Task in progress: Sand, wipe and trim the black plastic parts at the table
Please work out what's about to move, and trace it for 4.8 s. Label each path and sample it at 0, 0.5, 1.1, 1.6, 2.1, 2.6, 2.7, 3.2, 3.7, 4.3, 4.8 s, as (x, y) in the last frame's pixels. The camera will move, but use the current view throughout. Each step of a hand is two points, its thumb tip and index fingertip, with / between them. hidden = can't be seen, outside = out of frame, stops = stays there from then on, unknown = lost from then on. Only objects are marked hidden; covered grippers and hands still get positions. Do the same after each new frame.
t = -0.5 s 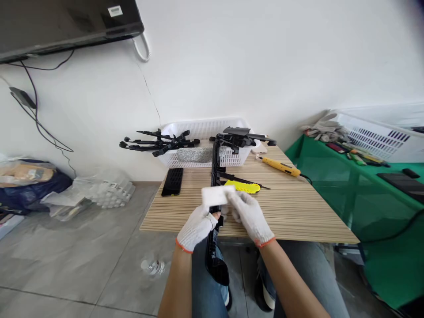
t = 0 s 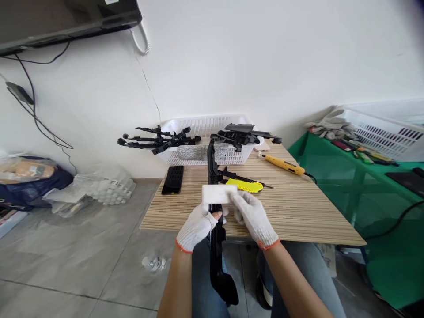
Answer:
white and grey sanding pad: (219, 193) (227, 195) (232, 195) (230, 197) (231, 196) (238, 191) (236, 194) (227, 200) (221, 202) (226, 202) (228, 199)
right hand: (231, 192)/(235, 202) (239, 188)/(243, 199) (243, 191)/(247, 202) (239, 193)/(243, 203) (239, 193)/(245, 203) (244, 192)/(250, 202) (243, 194)/(250, 203) (236, 194)/(238, 206) (232, 196)/(237, 208) (236, 196)/(240, 208) (236, 197)/(239, 207)

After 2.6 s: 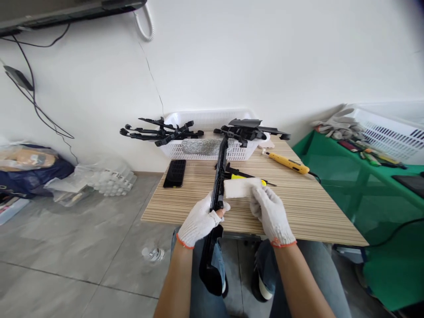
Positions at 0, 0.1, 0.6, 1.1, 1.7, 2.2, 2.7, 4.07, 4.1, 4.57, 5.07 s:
white and grey sanding pad: (241, 187) (239, 190) (230, 196) (223, 198) (228, 197) (231, 194) (224, 197) (228, 198) (232, 195) (226, 202) (231, 193)
right hand: (248, 188)/(253, 198) (247, 190)/(253, 200) (239, 190)/(241, 202) (235, 192)/(239, 204) (239, 191)/(243, 203) (240, 192)/(241, 203) (237, 194)/(239, 201) (237, 195)/(236, 194) (237, 194)/(237, 195) (236, 202)/(231, 197) (240, 195)/(238, 192)

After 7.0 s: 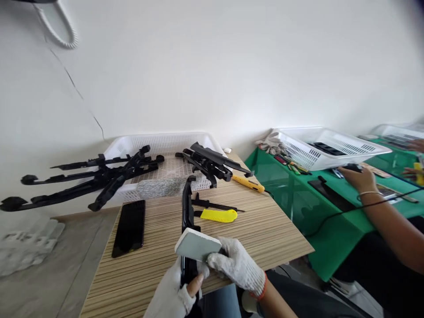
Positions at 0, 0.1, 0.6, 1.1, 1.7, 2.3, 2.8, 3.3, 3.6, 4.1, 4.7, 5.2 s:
long black plastic part: hidden (187, 271) (186, 275) (186, 277) (188, 273) (187, 273) (190, 278) (189, 274) (190, 278) (185, 280) (189, 265) (189, 260)
white and grey sanding pad: (198, 246) (198, 247) (208, 238) (210, 255) (218, 250) (221, 242) (223, 246) (218, 256) (217, 259) (212, 251) (217, 235) (206, 248)
right hand: (206, 258)/(209, 263) (206, 258)/(209, 259) (220, 245)/(214, 230) (220, 244)/(224, 254) (230, 234)/(234, 242) (234, 225)/(237, 238) (236, 226)/(238, 240) (231, 236)/(223, 235) (225, 245)/(218, 241) (211, 260)/(207, 239) (225, 250)/(222, 235) (209, 269)/(196, 251)

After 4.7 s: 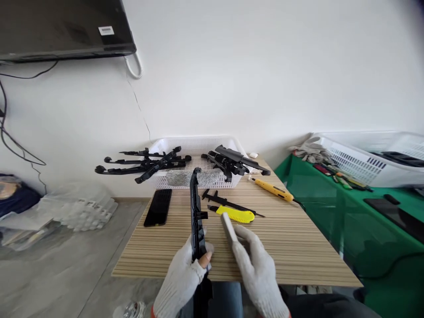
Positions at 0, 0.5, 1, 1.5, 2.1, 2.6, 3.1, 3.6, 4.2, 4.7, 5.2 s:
long black plastic part: (199, 248) (200, 244) (199, 261) (202, 263) (201, 262) (202, 266) (202, 269) (201, 272) (201, 275) (201, 277) (201, 281)
white and grey sanding pad: (229, 230) (218, 241) (229, 238) (234, 236) (231, 232) (229, 230) (214, 225) (220, 226) (225, 225) (226, 221) (227, 221)
left hand: (210, 251)/(208, 237) (211, 250)/(211, 231) (213, 244)/(208, 230) (208, 237)/(206, 229) (205, 235)/(204, 230) (205, 236)/(206, 233) (210, 238)/(209, 244) (211, 239)/(208, 234) (213, 242)/(209, 242) (212, 242)/(210, 233) (212, 242)/(209, 239)
right hand: (235, 246)/(234, 232) (218, 262)/(208, 240) (243, 233)/(237, 227) (238, 238)/(237, 227) (242, 243)/(240, 225) (244, 241)/(240, 236) (222, 228)/(221, 222) (224, 236)/(227, 221) (238, 232)/(236, 219) (240, 230)/(240, 217) (241, 230)/(239, 215)

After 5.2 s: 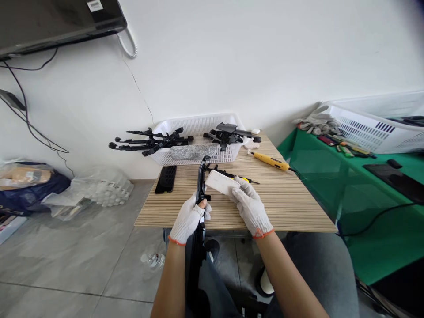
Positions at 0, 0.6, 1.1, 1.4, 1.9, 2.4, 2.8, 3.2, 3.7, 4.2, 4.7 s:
white and grey sanding pad: (222, 184) (217, 188) (197, 186) (196, 186) (201, 179) (196, 184) (195, 183) (200, 187) (205, 185) (208, 183) (207, 181)
left hand: (208, 198)/(208, 199) (208, 199)/(207, 202) (208, 198)/(206, 201) (207, 199)/(205, 202) (200, 193)/(206, 198) (201, 192)/(205, 199) (203, 192)/(206, 199) (203, 194)/(207, 202) (202, 194)/(206, 197) stops
right hand: (233, 189)/(233, 180) (229, 191)/(227, 181) (206, 181)/(205, 178) (199, 183)/(203, 182) (208, 174)/(213, 180) (203, 181)/(212, 187) (203, 180)/(211, 186) (204, 177)/(211, 183) (209, 172)/(215, 179) (212, 169)/(219, 176) (208, 179)/(213, 175)

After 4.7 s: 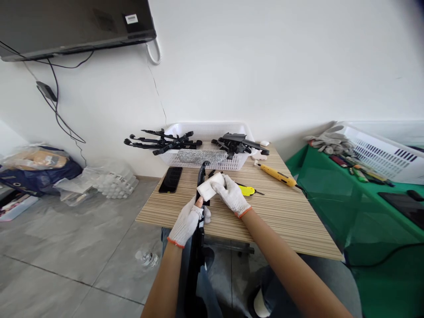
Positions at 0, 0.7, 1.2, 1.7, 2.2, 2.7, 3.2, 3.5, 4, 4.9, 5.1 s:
white and grey sanding pad: (211, 186) (213, 187) (214, 189) (215, 190) (217, 193) (217, 189) (216, 191) (216, 191) (215, 189) (212, 188) (212, 188)

